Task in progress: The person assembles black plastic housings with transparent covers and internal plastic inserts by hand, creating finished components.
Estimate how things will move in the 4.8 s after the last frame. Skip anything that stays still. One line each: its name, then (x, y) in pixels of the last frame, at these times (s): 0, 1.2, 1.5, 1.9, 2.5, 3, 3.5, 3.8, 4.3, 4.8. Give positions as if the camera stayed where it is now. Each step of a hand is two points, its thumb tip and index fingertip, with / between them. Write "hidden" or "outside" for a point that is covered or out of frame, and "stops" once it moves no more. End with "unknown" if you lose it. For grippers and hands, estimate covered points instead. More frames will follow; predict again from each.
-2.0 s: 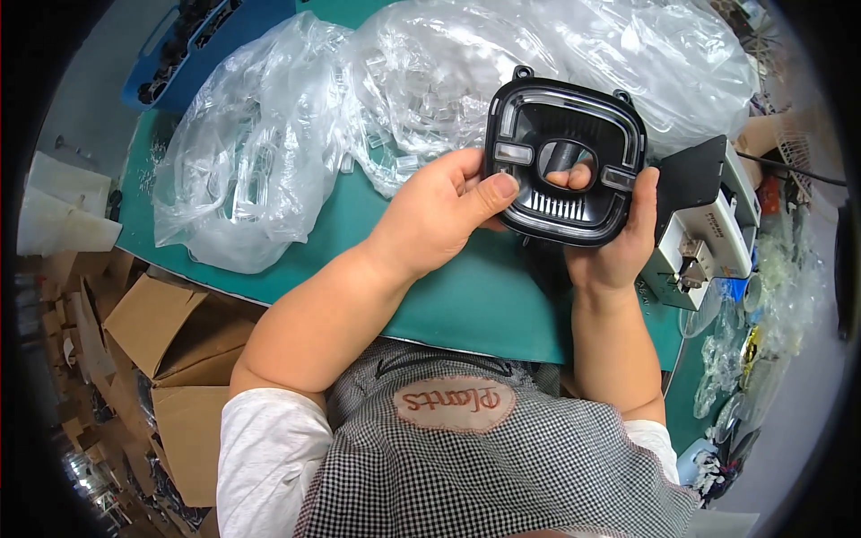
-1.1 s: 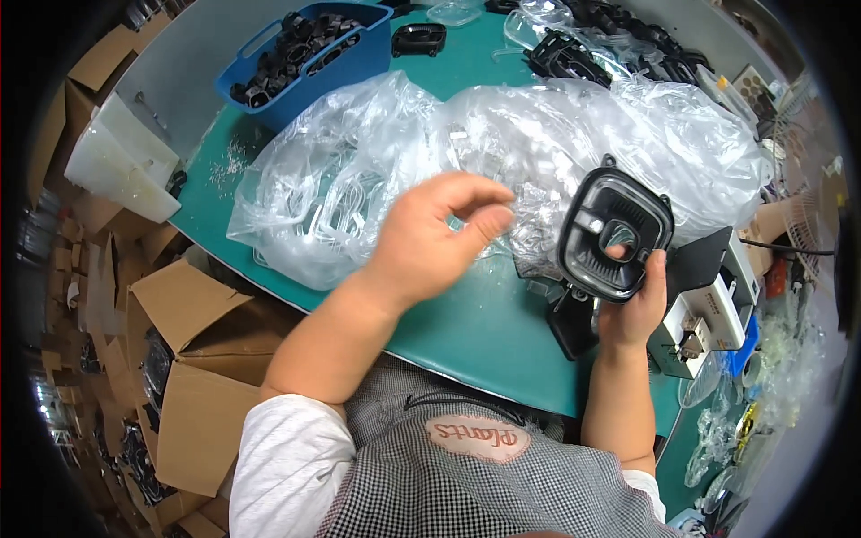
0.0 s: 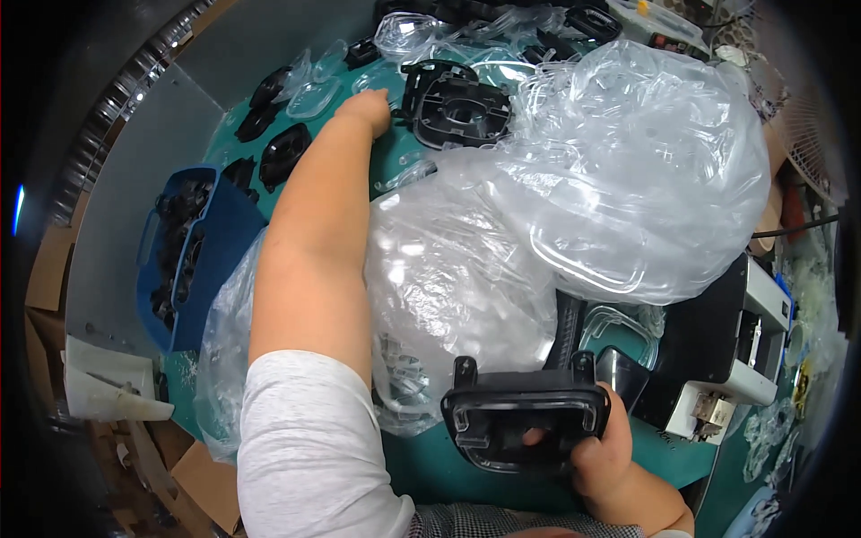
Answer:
black plastic housing: (525, 422) (505, 411) (489, 435) (489, 440) (498, 443) (491, 467) (483, 478) (490, 463) (485, 479) (496, 486)
transparent plastic cover: (378, 83) (477, 431) (468, 436) (475, 441) (489, 472) (476, 484) (471, 490) (473, 487) (495, 479) (514, 474)
left hand: (374, 113)/(382, 100) (407, 435)/(422, 404) (390, 430)/(401, 397) (404, 431)/(411, 400) (451, 488)/(425, 462) (429, 486)/(453, 401) (459, 489)/(435, 427) (474, 491)/(435, 432) (404, 512)/(428, 393) (418, 506)/(463, 437)
right hand: (573, 449)/(553, 389) (571, 418)/(535, 371) (567, 458)/(526, 387) (542, 489)/(517, 393) (601, 468)/(533, 393) (563, 461)/(499, 423) (512, 511)/(488, 433) (487, 505)/(493, 437) (528, 519)/(522, 439) (548, 525)/(536, 418)

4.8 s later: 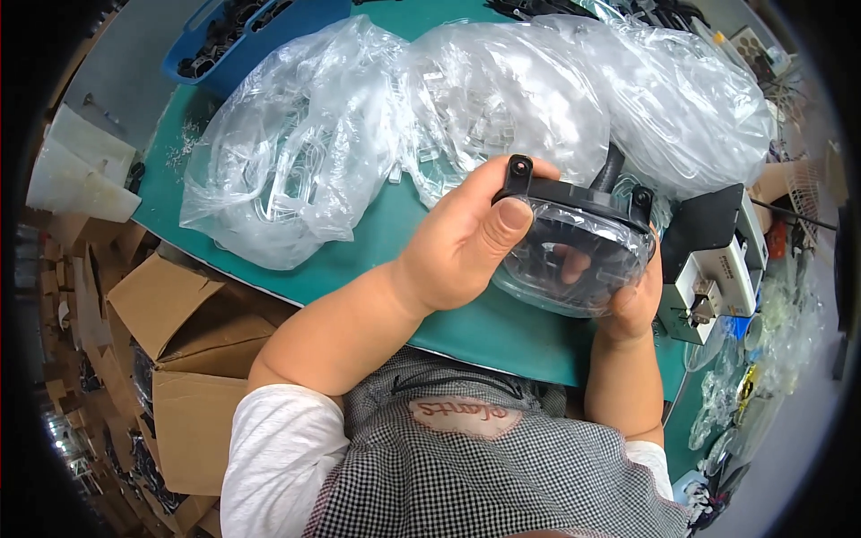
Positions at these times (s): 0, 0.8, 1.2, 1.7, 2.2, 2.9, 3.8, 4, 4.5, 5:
black plastic housing: (576, 238) (565, 230) (572, 221) (594, 187) (581, 199) (586, 221) (576, 236) (567, 236) (572, 229) (579, 212)
transparent plastic cover: (570, 258) (563, 242) (569, 230) (568, 223) (557, 204) (579, 231) (570, 257) (562, 256) (566, 245) (561, 254)
left hand: (526, 209)/(553, 178) (526, 204)/(520, 164) (564, 300)/(555, 164) (505, 185)/(500, 200) (485, 158)/(488, 169) (544, 234)/(508, 217) (531, 236)/(538, 184) (521, 232)/(538, 185) (568, 300)/(562, 162) (562, 311)/(545, 208)
right hand: (618, 302)/(601, 201) (597, 255)/(609, 190) (636, 206)/(600, 180) (653, 199)/(623, 175) (655, 228)/(605, 179) (633, 258)/(604, 200) (630, 314)/(586, 216) (607, 324)/(587, 198) (616, 279)/(581, 204) (666, 216)/(607, 187)

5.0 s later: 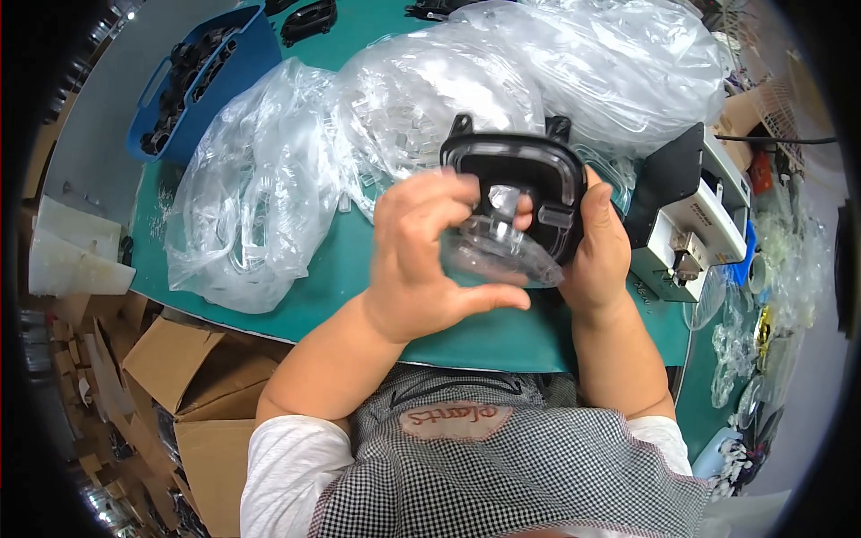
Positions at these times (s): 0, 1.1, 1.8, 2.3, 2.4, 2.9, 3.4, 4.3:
black plastic housing: (514, 199) (503, 199) (493, 192) (521, 212) (513, 219) (504, 209) (507, 211) (522, 209)
transparent plastic cover: (498, 246) (487, 209) (484, 204) (521, 230) (513, 235) (506, 228) (510, 233) (522, 233)
left hand: (519, 301)/(463, 206) (398, 174)/(414, 194) (409, 183)/(413, 193) (447, 192)/(469, 165) (444, 187)/(483, 165) (482, 194)/(494, 170) (493, 219)/(484, 199) (518, 217)/(498, 187)
right hand: (607, 179)/(540, 165) (578, 203)/(521, 168) (549, 221)/(513, 169) (570, 244)/(542, 183) (566, 248)/(535, 187) (561, 217)/(533, 166) (540, 211)/(527, 181) (569, 210)/(539, 188)

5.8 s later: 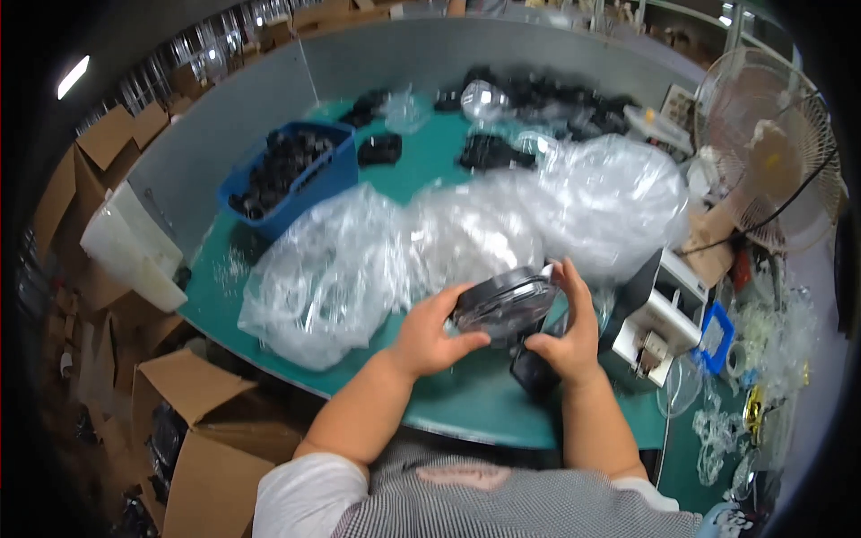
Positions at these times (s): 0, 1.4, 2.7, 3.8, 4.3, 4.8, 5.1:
black plastic housing: (506, 299) (507, 318) (530, 282) (523, 315) (524, 311) (547, 300) (543, 297)
transparent plastic cover: (509, 316) (507, 338) (536, 296) (521, 334) (530, 327) (555, 315) (551, 306)
left hand: (489, 344)/(474, 288) (505, 334)/(497, 306) (510, 334)/(495, 281) (517, 372)/(504, 285) (516, 344)/(504, 296) (525, 358)/(509, 302) (518, 352)/(506, 288)
right hand: (520, 348)/(570, 260) (547, 320)/(544, 299) (604, 283)/(559, 264) (570, 326)/(560, 298) (604, 302)/(560, 291) (609, 285)/(565, 273) (606, 279)/(563, 266)

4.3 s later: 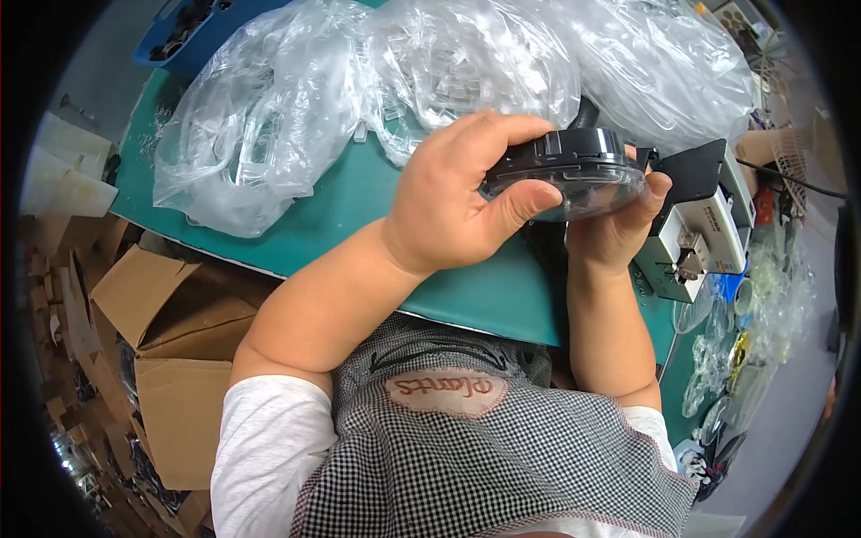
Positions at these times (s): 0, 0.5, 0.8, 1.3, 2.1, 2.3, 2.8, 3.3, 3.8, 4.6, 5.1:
black plastic housing: (565, 161) (595, 154) (590, 148) (578, 125) (231, 199) (124, 336) hidden hidden hidden hidden hidden
transparent plastic cover: (572, 188) (605, 179) (601, 165) (586, 128) (234, 200) (123, 334) hidden hidden hidden hidden hidden
black plastic housing: hidden hidden hidden hidden hidden hidden hidden outside outside outside (566, 147)
left hand: (561, 213)/(542, 133) (567, 237)/(546, 144) (567, 229)/(541, 122) (565, 194)/(550, 152) (234, 264)/(220, 228) (126, 367)/(128, 350) (126, 321)/(131, 305) (346, 74)/(347, 54) outside outside (443, 86)/(450, 92)
right hand: (673, 183)/(609, 147) (668, 162)/(613, 126) (666, 153)/(610, 116) (659, 152)/(593, 120) (636, 148)/(592, 112) (637, 148)/(597, 110) (621, 152)/(590, 126) (562, 175)/(543, 151) (513, 228)/(510, 188) (596, 153)/(574, 130) (637, 139)/(596, 133)

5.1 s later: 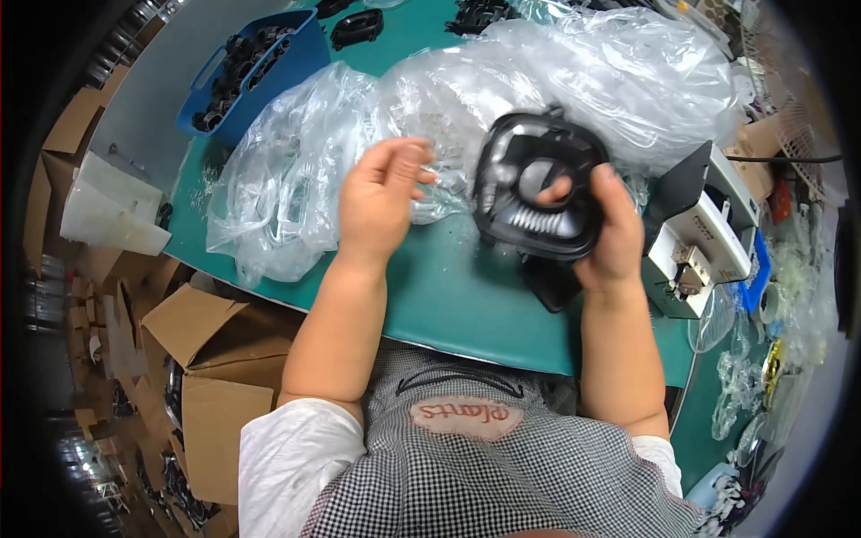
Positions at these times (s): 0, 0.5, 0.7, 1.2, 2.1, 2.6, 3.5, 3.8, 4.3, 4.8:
black plastic housing: (541, 186) (587, 162) (587, 165) (563, 174) (533, 193) (534, 197) (536, 204) stops
small clear plastic insert: hidden hidden hidden (435, 133) (478, 181) (491, 190) (495, 199) (502, 200) (500, 206) (502, 210)
left hand: (426, 151)/(439, 153) (427, 153)/(425, 142) (438, 145)/(435, 132) (438, 142)/(433, 120) (473, 191)/(475, 171) (481, 203)/(484, 182) (483, 209)/(484, 194) (492, 210)/(494, 194) (495, 193)/(497, 167) (497, 206)/(515, 195)
right hand: (606, 165)/(568, 167) (653, 167)/(616, 148) (651, 169)/(614, 149) (624, 168)/(594, 154) (588, 167)/(557, 164) (589, 169)/(556, 168) (590, 171)/(558, 171) (593, 168)/(558, 172) (600, 172)/(554, 167) (597, 172)/(551, 169)

